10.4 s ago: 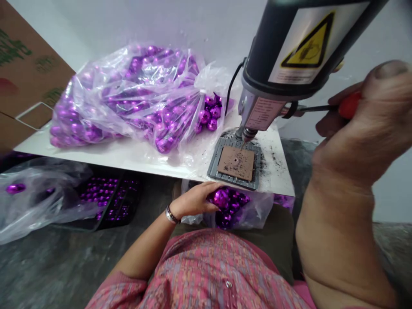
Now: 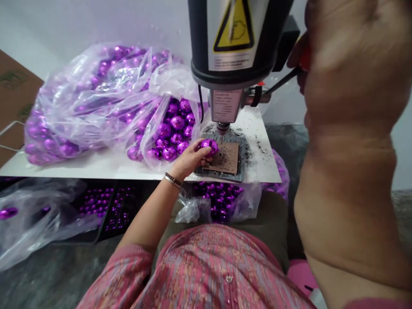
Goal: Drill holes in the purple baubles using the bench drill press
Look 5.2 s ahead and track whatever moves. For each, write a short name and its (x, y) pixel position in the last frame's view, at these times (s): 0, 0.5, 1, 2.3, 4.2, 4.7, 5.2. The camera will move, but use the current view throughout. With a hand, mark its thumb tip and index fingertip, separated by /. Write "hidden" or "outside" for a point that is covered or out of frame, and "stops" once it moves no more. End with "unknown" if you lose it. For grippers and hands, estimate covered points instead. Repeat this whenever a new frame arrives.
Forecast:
purple bauble: (209, 148) (215, 149) (221, 150) (223, 150) hidden hidden hidden
purple bauble: hidden hidden hidden hidden (179, 142) (200, 154) (212, 149)
drill press feed lever with red knob: (286, 79) (285, 72) (284, 84) (266, 113) hidden (281, 98) (280, 98)
left hand: (213, 148)/(210, 140) (220, 155)/(216, 142) (224, 159)/(222, 141) (226, 159)/(224, 146) (182, 150)/(192, 145) (195, 150)/(199, 142) (219, 154)/(216, 146)
right hand: outside/(299, 54) (320, 3)/(300, 17) outside/(279, 69) (274, 126)/(270, 134) unknown

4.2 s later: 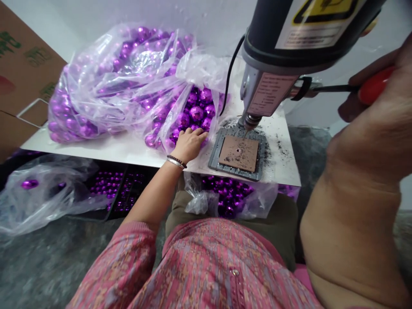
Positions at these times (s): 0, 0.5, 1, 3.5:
purple bauble: (196, 132) (218, 147) (230, 143) (240, 145)
left hand: (198, 141)/(208, 137) (216, 142)/(218, 134) (238, 148)/(234, 140) (243, 155)/(241, 138)

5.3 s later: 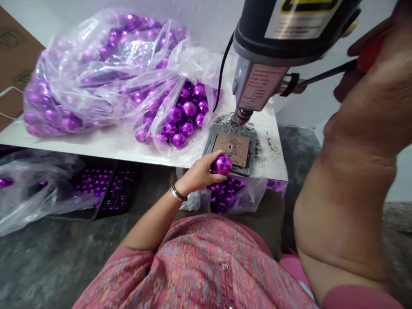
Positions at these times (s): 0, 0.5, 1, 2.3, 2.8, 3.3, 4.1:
purple bauble: hidden (187, 129) (193, 125) (229, 141) (232, 141) stops
drill press feed lever with red knob: hidden hidden (328, 80) hidden hidden (330, 74) (305, 100)
left hand: (223, 177)/(227, 152) (186, 131)/(188, 123) (196, 132)/(191, 118) (230, 151)/(228, 131) (238, 152)/(232, 130) (239, 150)/(232, 134) (238, 150)/(233, 136)

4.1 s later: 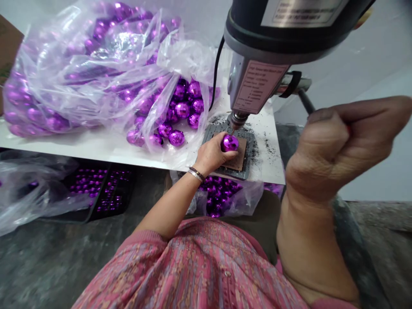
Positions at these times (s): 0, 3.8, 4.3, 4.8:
left hand: (235, 152)/(229, 138) (227, 152)/(226, 132) (232, 151)/(228, 137) (233, 152)/(229, 141)

